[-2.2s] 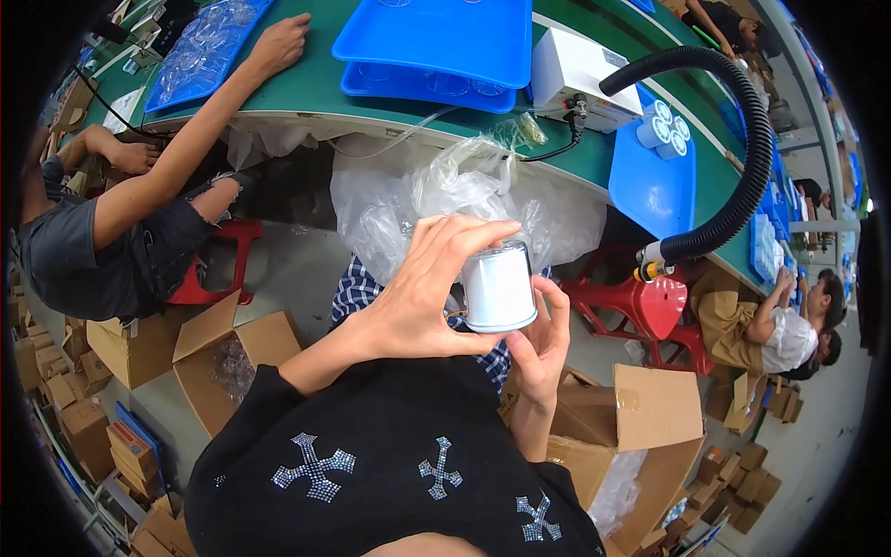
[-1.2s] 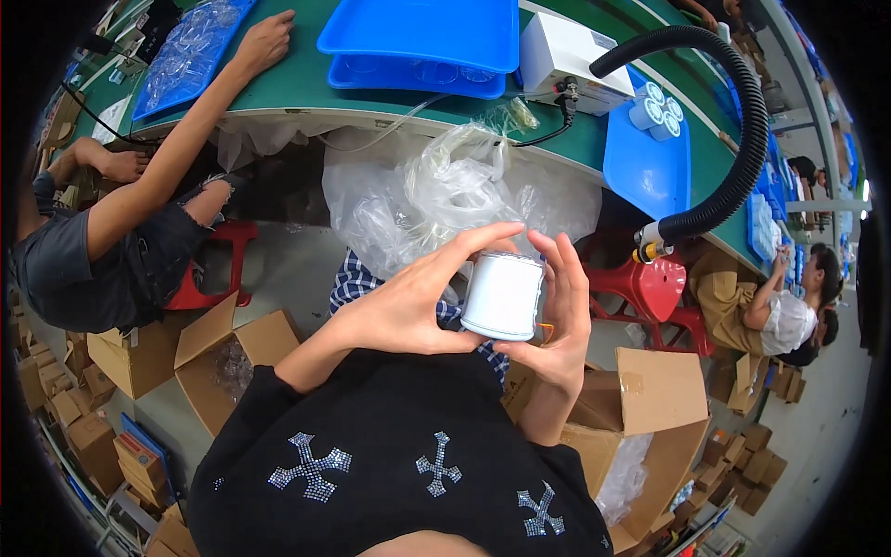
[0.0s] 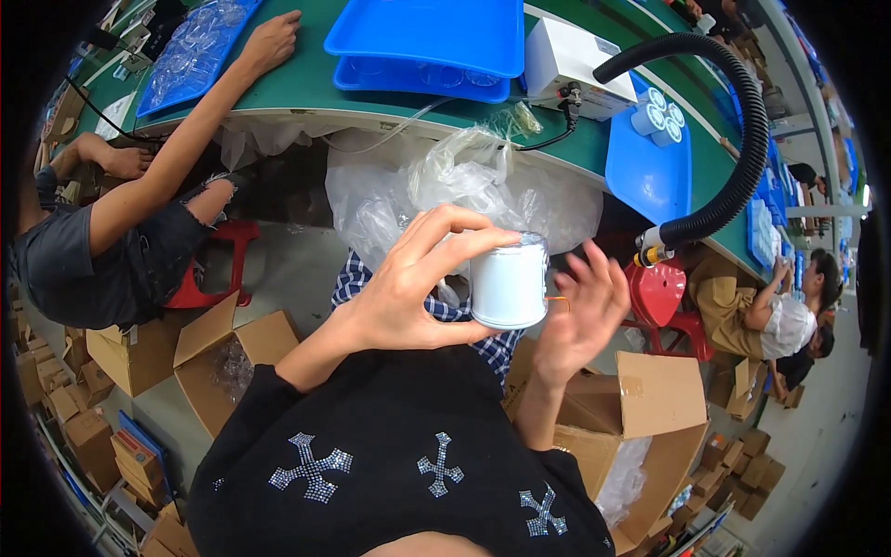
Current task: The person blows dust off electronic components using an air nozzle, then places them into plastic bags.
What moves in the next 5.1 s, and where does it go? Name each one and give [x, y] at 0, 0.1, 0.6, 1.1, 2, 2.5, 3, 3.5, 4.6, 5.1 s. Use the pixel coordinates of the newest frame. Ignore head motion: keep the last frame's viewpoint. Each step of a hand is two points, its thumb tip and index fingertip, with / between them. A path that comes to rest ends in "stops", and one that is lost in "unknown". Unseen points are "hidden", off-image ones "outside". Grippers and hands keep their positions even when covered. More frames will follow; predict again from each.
pale blue cylindrical component with wire: [508, 283] [507, 266] [523, 297] [511, 298] [516, 322] [496, 320] [491, 326] [493, 300] [473, 282] [488, 285]
clear plastic cover: [508, 277] [505, 260] [517, 295] [507, 298] [513, 325] [493, 323] [488, 328] [490, 308] [461, 297] [469, 308]
left hand: [486, 321]/[516, 243] [494, 313]/[511, 231] [503, 329]/[520, 258] [500, 332]/[508, 264] [487, 307]/[523, 308] [485, 310]/[528, 324] [478, 310]/[525, 329] [483, 308]/[506, 278] [435, 255]/[506, 278] [445, 264]/[519, 288]
right hand: [562, 320]/[604, 272] [574, 326]/[594, 293] [543, 334]/[556, 255] [539, 348]/[540, 253] [563, 320]/[508, 272] [539, 310]/[480, 274] [539, 313]/[474, 273] [497, 316]/[509, 234] [510, 278]/[486, 239] [524, 288]/[513, 229]

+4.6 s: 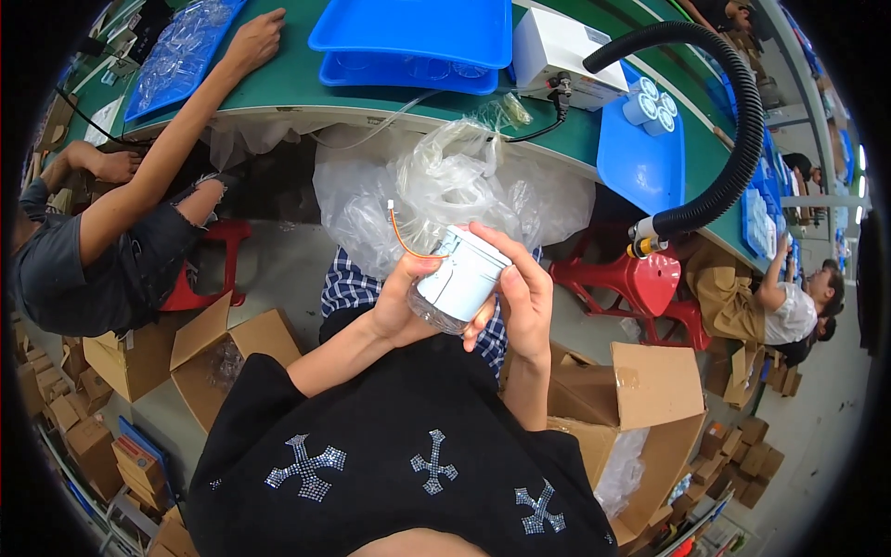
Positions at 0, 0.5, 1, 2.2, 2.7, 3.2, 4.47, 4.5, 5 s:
pale blue cylindrical component with wire: [462, 277] [477, 281] [567, 302] [547, 336] [551, 327] [549, 332] [588, 255] [589, 247] [615, 310]
clear plastic cover: [451, 292] [458, 304] [459, 311] [461, 290] [465, 299] [465, 287] [518, 254] [520, 249] [597, 244]
left hand: [423, 251]/[496, 272] [433, 260]/[510, 283] [458, 259]/[509, 310] [453, 230]/[500, 278] [462, 237]/[508, 284] [458, 231]/[506, 280] [509, 206]/[548, 246] [510, 204]/[548, 242] [602, 218]/[608, 248]
right hand: [500, 272]/[474, 233] [514, 283]/[502, 222] [627, 287]/[555, 206] [596, 311]/[523, 250] [602, 300]/[533, 265] [602, 318]/[545, 269] [613, 262]/[600, 238] [614, 256]/[602, 233] [637, 321]/[630, 295]

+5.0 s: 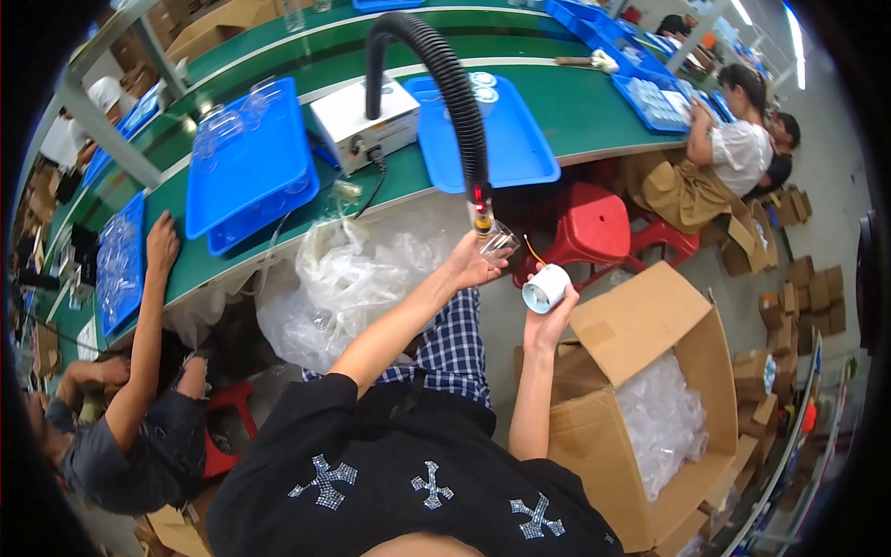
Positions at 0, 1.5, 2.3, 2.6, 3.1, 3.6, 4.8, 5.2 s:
pale blue cylindrical component with wire: [546, 288] [398, 340] [369, 333] [375, 328] [375, 316] [378, 337] [400, 318] [369, 310]
clear plastic cover: [496, 244] [361, 313] [365, 331] [372, 327] [375, 312] [379, 333] [401, 314] [368, 307]
left hand: [485, 220]/[509, 240] [355, 270]/[376, 290] [358, 302]/[383, 307] [364, 306]/[377, 289] [387, 354]/[358, 289] [396, 372]/[374, 305] [405, 355]/[376, 295] [379, 350]/[344, 296]
right hand: [572, 284]/[552, 265] [416, 365]/[390, 328] [395, 371]/[394, 305] [390, 360]/[401, 303] [414, 332]/[403, 318] [447, 331]/[393, 294] [437, 273]/[403, 278] [425, 270]/[378, 266]

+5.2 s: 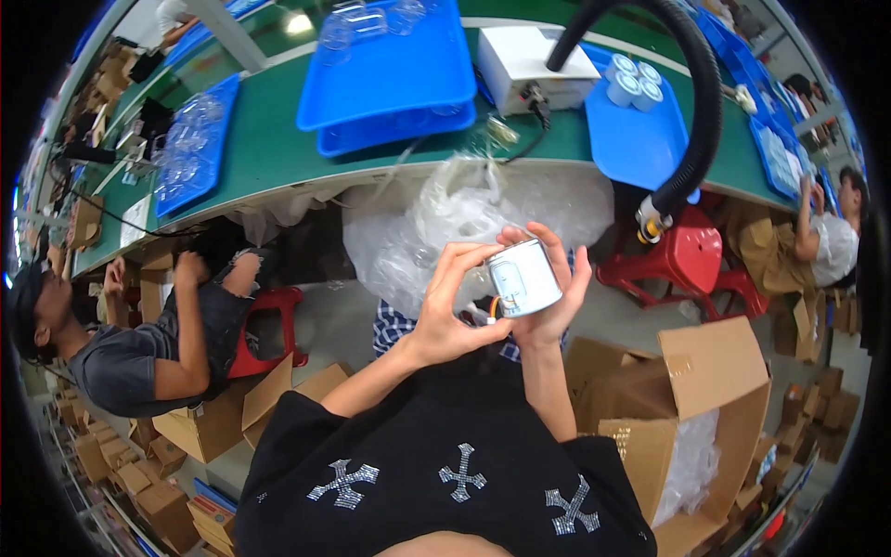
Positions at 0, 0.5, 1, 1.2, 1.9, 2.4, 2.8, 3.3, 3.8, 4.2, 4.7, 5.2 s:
pale blue cylindrical component with wire: [523, 278] [454, 261] [457, 271] [458, 271] [459, 273] [457, 279] [457, 283] [244, 136] [66, 239] stops
clear plastic cover: [522, 274] [450, 255] [453, 265] [454, 265] [456, 268] [454, 274] [456, 277] [245, 139] [66, 239] stops
pale blue cylindrical component with wire: [622, 89] [622, 89] [622, 89] [622, 89] [622, 89] [622, 89] [622, 89] [622, 89] [622, 89] [613, 105] [610, 226] [593, 234]
clear plastic cover: [334, 49] [334, 49] [334, 49] [334, 49] [334, 49] [334, 49] [334, 49] [334, 49] [334, 49] [335, 52] [453, 214] [502, 251]
left hand: [506, 319]/[497, 253] [450, 314]/[394, 227] [454, 324]/[399, 240] [456, 321]/[405, 240] [461, 324]/[406, 247] [460, 335]/[403, 253] [457, 331]/[401, 245] [248, 139]/[249, 159] [343, 52]/[321, 42] [345, 65]/[322, 39] [465, 234]/[453, 192] [499, 235]/[513, 242]
right hand: [580, 251]/[533, 229] [573, 273]/[550, 259] [567, 272]/[544, 263] [565, 273]/[543, 258] [577, 249]/[554, 244] [587, 232]/[573, 227] [638, 233]/[629, 234] [609, 266]/[597, 267] [641, 120]/[645, 111] [613, 108]/[626, 90] [618, 240]/[614, 228] [609, 230]/[594, 218]

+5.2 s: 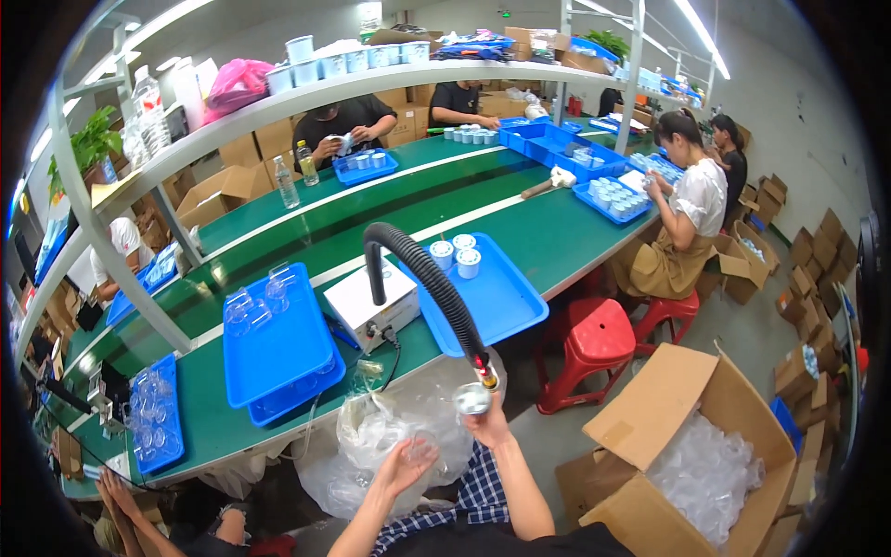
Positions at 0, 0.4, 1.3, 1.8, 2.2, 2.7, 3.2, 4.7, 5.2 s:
pale blue cylindrical component with wire: [472, 401] [556, 406] [412, 447] [379, 465] [371, 478] [371, 475] [376, 457] [203, 419] [203, 419]
clear plastic cover: [419, 450] [507, 392] [349, 440] [352, 463] [359, 476] [371, 474] [375, 454] [205, 421] [205, 421]
pale blue cylindrical component with wire: [468, 262] [468, 262] [468, 262] [468, 262] [468, 262] [468, 262] [468, 262] [468, 262] [458, 280]
left hand: [408, 440]/[425, 438] [492, 374]/[509, 382] [328, 430]/[346, 419] [334, 452]/[351, 440] [343, 457]/[378, 451] [367, 471]/[376, 448] [402, 489]/[361, 444] [198, 414]/[186, 415] [272, 324]/[255, 297]
right hand: [489, 388]/[472, 386] [578, 401]/[563, 390] [432, 452]/[414, 425] [419, 476]/[393, 453] [407, 503]/[384, 466] [402, 503]/[388, 442] [413, 486]/[398, 456] [535, 351]/[531, 345] [457, 277]/[464, 259]

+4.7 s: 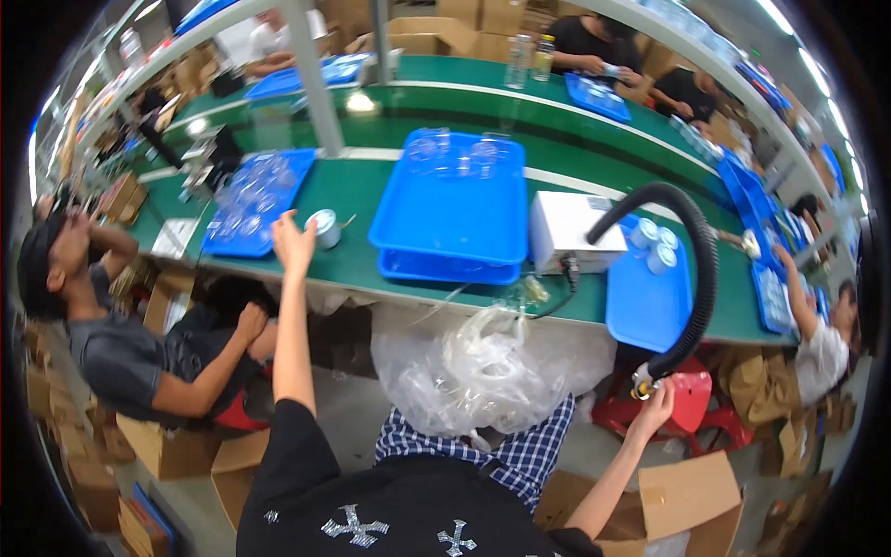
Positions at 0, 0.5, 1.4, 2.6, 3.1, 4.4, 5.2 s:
pale blue cylindrical component with wire: [661, 259] [646, 260] [654, 381] [641, 431] [603, 417] [534, 433] [551, 434]
clear plastic cover: [452, 163] [451, 158] [504, 427] [623, 378] [567, 354] [521, 419] [543, 419]
left hand: [307, 221]/[291, 215] [450, 179]/[448, 144] [505, 402]/[515, 408] [625, 349]/[635, 377] [551, 339]/[563, 319] [536, 401]/[528, 412] [545, 446]/[548, 388]
right hand: [659, 375]/[658, 366] [638, 258]/[652, 247] [630, 370]/[626, 356] [652, 425]/[637, 410] [590, 418]/[612, 397] [520, 458]/[560, 398] [532, 456]/[569, 403]

